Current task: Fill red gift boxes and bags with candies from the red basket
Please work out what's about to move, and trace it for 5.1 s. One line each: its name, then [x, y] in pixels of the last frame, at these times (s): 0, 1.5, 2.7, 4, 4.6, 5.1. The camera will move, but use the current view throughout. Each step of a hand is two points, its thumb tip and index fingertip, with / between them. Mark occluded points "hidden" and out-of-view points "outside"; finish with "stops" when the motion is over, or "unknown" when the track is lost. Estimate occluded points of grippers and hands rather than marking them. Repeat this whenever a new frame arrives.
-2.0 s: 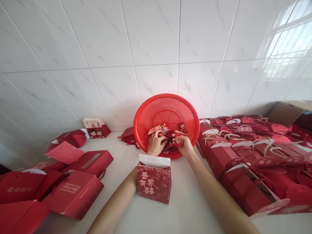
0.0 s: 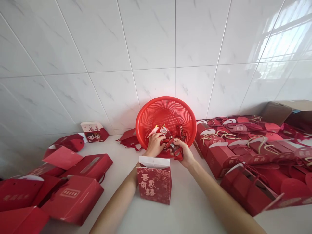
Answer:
red floral gift bag with Chinese characters: [155, 182] [166, 195] [165, 161] stops
handful of red and orange wrapped candies: [175, 150] [186, 134] [177, 142] [179, 198] [168, 137] [174, 137]
left hand: [164, 142]/[166, 140] [174, 181]/[179, 181] [160, 159]/[164, 150] [160, 163]/[166, 144] stops
right hand: [174, 143]/[173, 141] [184, 127]/[188, 124] [170, 143]/[172, 137] [187, 204]/[179, 204] [162, 128]/[162, 130] [171, 128]/[165, 125]

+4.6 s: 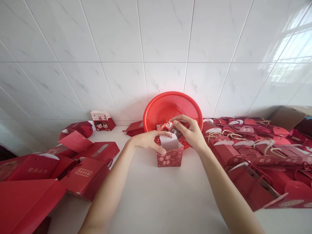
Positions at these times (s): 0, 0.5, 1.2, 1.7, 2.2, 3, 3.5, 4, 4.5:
red floral gift bag with Chinese characters: [170, 153] [170, 153] [170, 154] [170, 151] [177, 147] [178, 143] stops
left hand: [167, 155]/[173, 138] [167, 155]/[173, 138] [167, 155]/[174, 138] [168, 139]/[172, 139] [167, 126]/[168, 112] [169, 126]/[170, 115] [172, 124]/[169, 112] [171, 125]/[170, 116] [172, 126]/[171, 122]
right hand: [173, 121]/[171, 123] [180, 121]/[175, 119] [172, 122]/[164, 117] [179, 120]/[178, 118] [180, 129]/[177, 124] [183, 126]/[180, 121] [184, 125]/[181, 121] [184, 125]/[181, 120] [188, 117]/[187, 128]

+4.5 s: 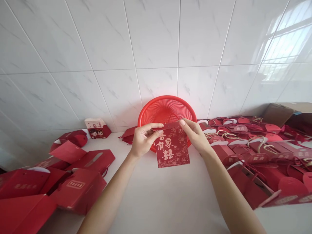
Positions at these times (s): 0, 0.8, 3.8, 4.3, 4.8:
red floral gift bag with Chinese characters: [172, 145] [174, 148] hidden [308, 139] [308, 139]
plain red gift bag with oval window: [128, 135] [128, 135] [128, 135] [130, 129] [134, 116]

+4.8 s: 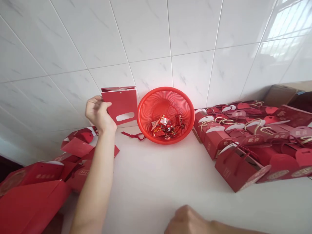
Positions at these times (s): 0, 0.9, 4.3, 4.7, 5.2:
plain red gift bag with oval window: [120, 105] [184, 150] [177, 167] stops
bunch of red candy packets with yellow print: hidden hidden [163, 112] [178, 106] [188, 113]
left hand: [109, 104]/[100, 100] [169, 145]/[173, 146] [157, 113]/[160, 109] [179, 118]/[184, 108] [163, 132]/[170, 127]
right hand: outside [205, 143]/[197, 152] [179, 148]/[173, 142] [181, 99]/[178, 102] [189, 105]/[193, 104]

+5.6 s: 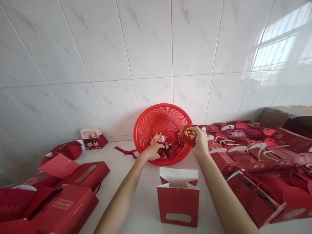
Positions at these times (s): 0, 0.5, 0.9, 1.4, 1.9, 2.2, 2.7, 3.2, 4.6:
bunch of red candy packets with yellow print: [188, 135] [187, 135] [187, 136] [186, 138] [186, 136] [184, 136] [183, 134] [187, 131] [190, 129]
left hand: [160, 159]/[166, 148] [162, 142]/[163, 144] [161, 140]/[163, 140] [161, 152]/[164, 151] [158, 141]/[159, 134] [158, 136]/[156, 131] [169, 133]/[169, 132] [174, 149]/[176, 149] [177, 154]/[181, 156]
right hand: [190, 128]/[194, 127] [188, 129]/[192, 126] [187, 129]/[190, 126] [186, 129]/[189, 126] [185, 130]/[188, 127] [182, 130]/[184, 127] [180, 126]/[181, 126] [179, 129]/[184, 126] [184, 128]/[188, 124]

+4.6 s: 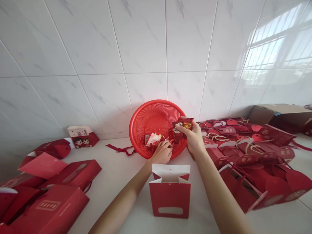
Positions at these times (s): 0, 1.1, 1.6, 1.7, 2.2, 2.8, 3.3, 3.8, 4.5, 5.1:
bunch of red candy packets with yellow print: [183, 127] [191, 124] [194, 123] [194, 123] [193, 122] [190, 124] [188, 124] [184, 130] [179, 132] [177, 133]
small dark red wrapped candy: hidden hidden hidden hidden hidden [163, 142] [162, 135] [164, 136] [155, 129] [157, 134]
left hand: [171, 151]/[174, 154] [167, 139]/[171, 139] [169, 132]/[173, 130] [169, 131]/[174, 130] [164, 134]/[171, 131] [166, 143]/[163, 147] [161, 132]/[162, 134] [163, 132]/[162, 128] [154, 130]/[151, 122] [156, 134]/[152, 128]
right hand: [177, 125]/[181, 122] [184, 121]/[189, 117] [187, 119]/[192, 114] [187, 119]/[191, 114] [187, 118]/[191, 114] [185, 121]/[189, 116] [180, 121]/[183, 121] [174, 132]/[176, 125] [171, 131]/[169, 127] [168, 131]/[167, 129]

